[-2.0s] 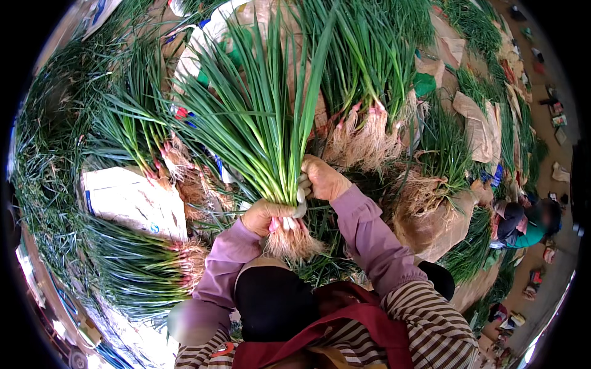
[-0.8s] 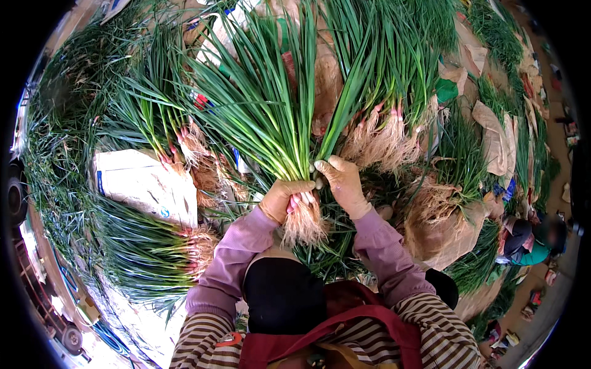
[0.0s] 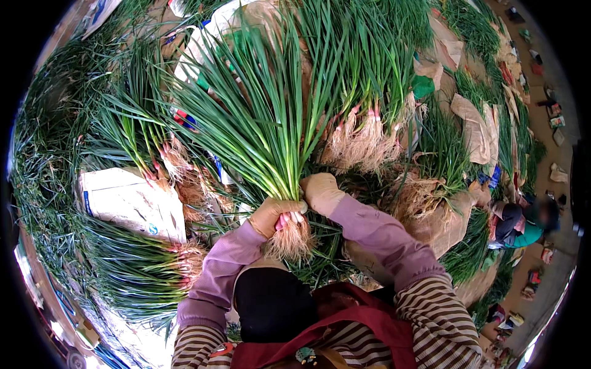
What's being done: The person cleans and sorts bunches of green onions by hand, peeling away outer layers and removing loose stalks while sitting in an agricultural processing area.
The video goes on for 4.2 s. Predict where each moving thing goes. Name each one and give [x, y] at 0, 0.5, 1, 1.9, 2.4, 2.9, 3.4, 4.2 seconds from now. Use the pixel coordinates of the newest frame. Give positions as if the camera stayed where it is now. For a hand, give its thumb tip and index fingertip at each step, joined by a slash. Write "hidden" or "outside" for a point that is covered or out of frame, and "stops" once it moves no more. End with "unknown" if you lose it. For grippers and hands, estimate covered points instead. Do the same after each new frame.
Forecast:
large bunch of green onions: [272, 138] [253, 134] [265, 131] [256, 128] [256, 133] [266, 137] [251, 131] [259, 138]
left hand: [298, 205]/[301, 201] [290, 197]/[296, 184] [292, 192]/[300, 194] [286, 191]/[292, 175] [287, 186]/[299, 185] [293, 201]/[299, 200] [289, 193]/[294, 176] [290, 197]/[298, 203]
right hand: [306, 194]/[308, 190] [353, 103]/[362, 114] [300, 180]/[305, 181] [363, 109]/[366, 116] [308, 156]/[309, 152] [302, 170]/[305, 170] [342, 131]/[349, 131] [298, 184]/[302, 184]

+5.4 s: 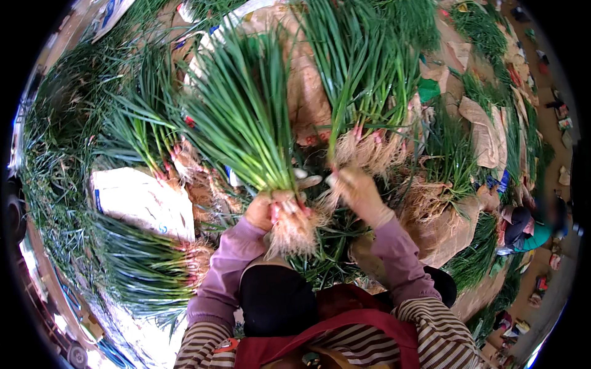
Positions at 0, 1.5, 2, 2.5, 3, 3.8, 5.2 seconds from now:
single green onion: [340, 111] [317, 136] [305, 136] hidden hidden hidden hidden
left hand: [291, 194]/[304, 176] [292, 192]/[307, 175] [297, 193]/[303, 199] [291, 197]/[298, 193] [291, 199]/[302, 194] [291, 201]/[304, 192] [295, 194]/[304, 204]
right hand: [334, 182]/[335, 175] [316, 198]/[320, 194] [306, 168]/[307, 176] [327, 165]/[326, 173] [313, 174]/[314, 177] [315, 175]/[314, 178] [301, 180]/[302, 181]

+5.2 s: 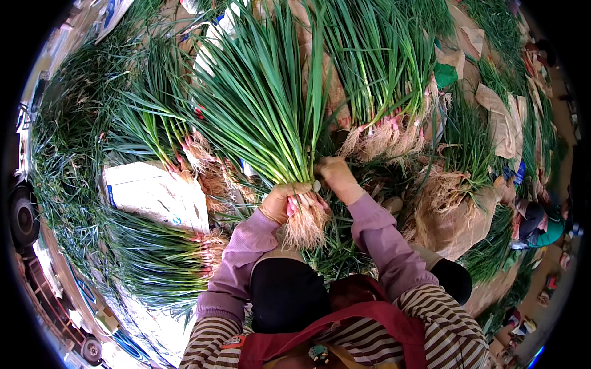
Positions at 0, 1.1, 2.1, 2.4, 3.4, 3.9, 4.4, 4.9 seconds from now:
left hand: [305, 185]/[315, 195] [305, 187]/[314, 194] [303, 189]/[317, 173] [300, 189]/[312, 188] [298, 188]/[311, 190] [301, 190]/[317, 185] [286, 196]/[302, 184] [303, 187]/[315, 180]
right hand: [312, 170]/[312, 170] [322, 162]/[330, 169] [380, 118]/[383, 122] [319, 167]/[323, 170] [321, 173]/[324, 172] [319, 153]/[317, 162] [385, 140]/[388, 143] [335, 155]/[340, 160]

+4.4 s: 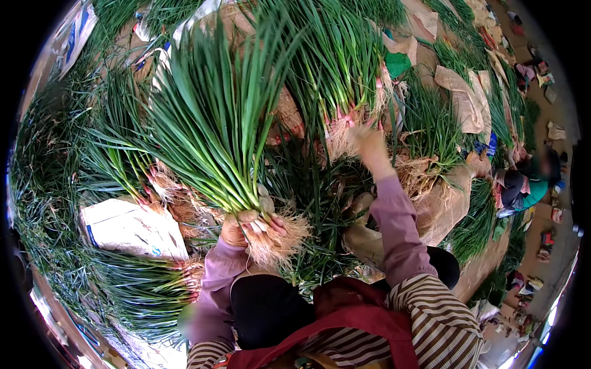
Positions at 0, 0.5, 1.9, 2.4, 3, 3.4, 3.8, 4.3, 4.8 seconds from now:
left hand: [251, 213]/[265, 198] [265, 202]/[278, 193] [258, 203]/[281, 202] [252, 210]/[270, 187] [255, 204]/[277, 188] [249, 214]/[269, 196] [250, 209]/[266, 185] [251, 208]/[270, 183] [257, 205]/[281, 181]
right hand: [346, 141]/[349, 143] [293, 165]/[300, 169] [267, 173]/[285, 172] [340, 128]/[345, 124] [273, 164]/[277, 171] [294, 162]/[298, 164] [352, 93]/[353, 94] [354, 106]/[359, 106] [299, 188]/[296, 202]

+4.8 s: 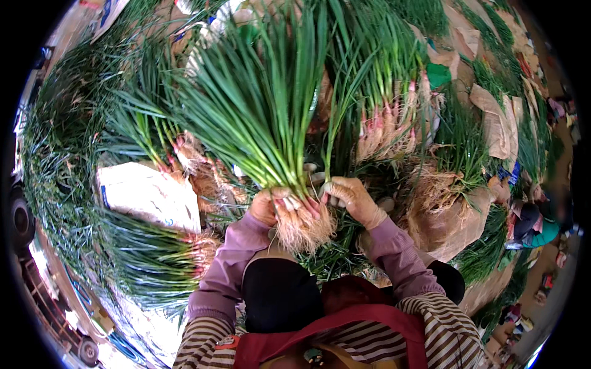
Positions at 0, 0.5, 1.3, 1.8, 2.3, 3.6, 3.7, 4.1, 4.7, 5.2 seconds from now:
large bunch of green onions: [272, 131] [267, 133] [272, 133] [272, 136] [275, 131] [267, 130] [266, 130] [267, 126] [259, 126] [268, 126]
left hand: [286, 189]/[313, 170] [293, 191]/[314, 173] [294, 191]/[312, 182] [291, 191]/[312, 175] [280, 197]/[306, 172] [283, 188]/[305, 180] [282, 188]/[305, 179] [283, 189]/[303, 180] [274, 194]/[296, 175] [282, 190]/[310, 169]
right hand: [330, 180]/[324, 193] [330, 151]/[336, 160] [329, 177]/[328, 182] [323, 181]/[336, 177] [340, 158]/[347, 160] [322, 150]/[313, 159] [321, 151]/[312, 160] [308, 165]/[310, 168] [385, 123]/[385, 131] [382, 107]/[387, 108]

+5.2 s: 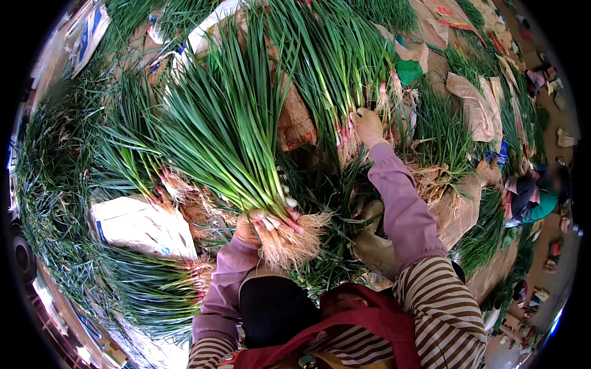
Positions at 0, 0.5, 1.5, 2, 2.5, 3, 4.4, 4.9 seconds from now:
large bunch of green onions: [240, 152] [251, 155] [237, 159] [251, 155] [245, 158] [243, 158] [251, 158] [250, 154]
left hand: [261, 211]/[287, 187] [263, 209]/[291, 202] [254, 225]/[277, 200] [259, 211]/[289, 203] [254, 224]/[280, 197] [256, 215]/[283, 195] [259, 216]/[294, 195] [254, 222]/[287, 196]
right hand: [354, 114]/[359, 113] [302, 206]/[301, 197] [336, 164]/[336, 161] [304, 202]/[309, 198] [309, 198]/[316, 195] [318, 161]/[323, 161] [309, 214]/[311, 207] [300, 201]/[304, 198]

